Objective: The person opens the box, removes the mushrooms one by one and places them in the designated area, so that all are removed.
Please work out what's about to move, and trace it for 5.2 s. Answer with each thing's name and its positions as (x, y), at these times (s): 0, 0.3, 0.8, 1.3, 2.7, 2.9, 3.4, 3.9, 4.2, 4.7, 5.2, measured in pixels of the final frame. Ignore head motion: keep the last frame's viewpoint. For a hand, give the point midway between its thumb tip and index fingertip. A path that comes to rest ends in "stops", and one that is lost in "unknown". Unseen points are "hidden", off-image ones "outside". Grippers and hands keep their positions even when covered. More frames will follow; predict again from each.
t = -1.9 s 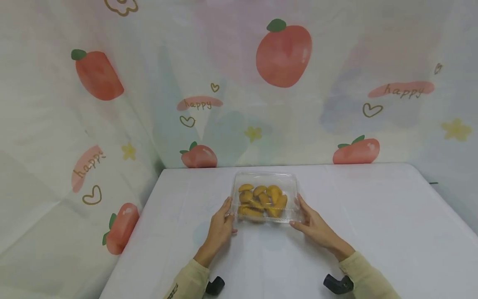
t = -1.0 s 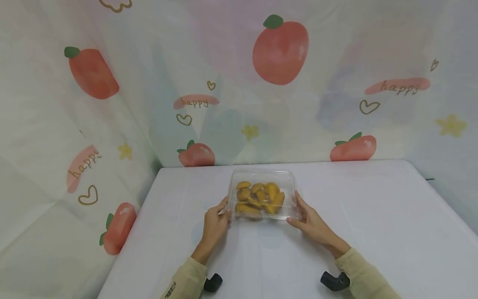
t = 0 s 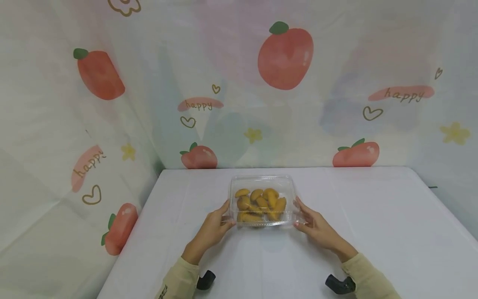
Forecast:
clear plastic clamshell box: (262, 202) (262, 202) (262, 201) (262, 201) (262, 209) (262, 209) (261, 212) stops
left hand: (241, 210) (241, 210) (241, 210) (241, 209) (239, 217) (238, 218) (237, 220) (235, 215) (234, 212) (232, 208) (231, 201)
right hand: (302, 210) (302, 209) (301, 207) (304, 205) (305, 212) (305, 213) (306, 216) (307, 213) (307, 210) (307, 206) (307, 198)

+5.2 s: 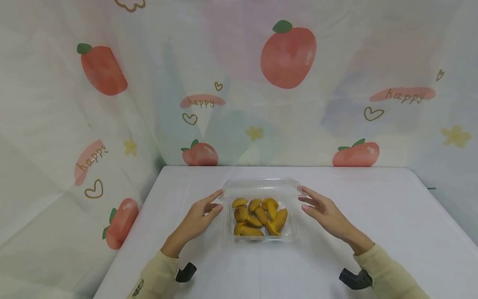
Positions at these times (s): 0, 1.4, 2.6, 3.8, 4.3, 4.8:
left hand: (232, 198) (233, 174) (235, 174) (234, 180) (227, 184) (231, 204)
right hand: (307, 196) (303, 175) (295, 180) (294, 183) (297, 189) (298, 199)

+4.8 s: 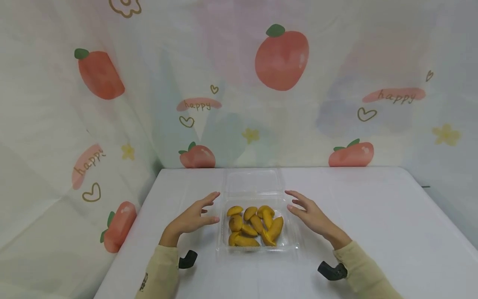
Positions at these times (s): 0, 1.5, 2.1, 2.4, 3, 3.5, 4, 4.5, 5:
yellow mushroom: (274, 231) (274, 231) (274, 231) (274, 231) (272, 233) (271, 229) (278, 208) (289, 202) (300, 195)
left hand: (228, 205) (232, 218) unknown
right hand: (294, 199) (281, 215) (276, 226) (277, 228) (278, 232) (277, 227) (285, 205) (298, 191) (307, 189)

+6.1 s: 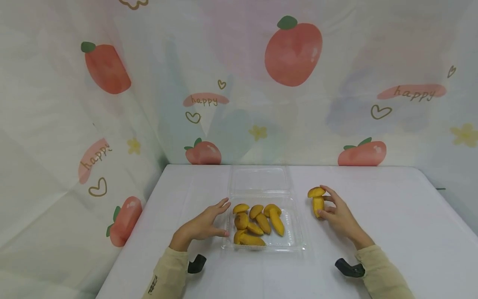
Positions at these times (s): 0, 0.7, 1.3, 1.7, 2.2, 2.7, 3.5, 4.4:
right hand: (326, 199) (322, 201) (322, 202) (322, 202) (325, 196) (322, 191) (297, 203) (280, 212)

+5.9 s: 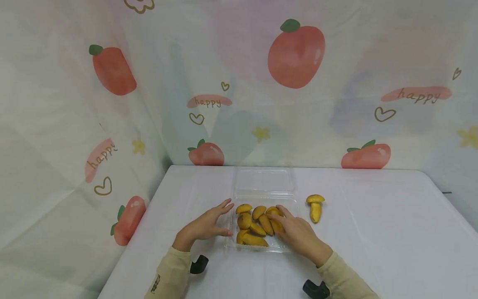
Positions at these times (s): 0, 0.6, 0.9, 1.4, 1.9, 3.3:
yellow mushroom: (276, 220) (277, 221) (277, 221) (280, 212) (286, 207) (303, 201)
right hand: (281, 224) (281, 226) (281, 227) (285, 217) (292, 206) (308, 199)

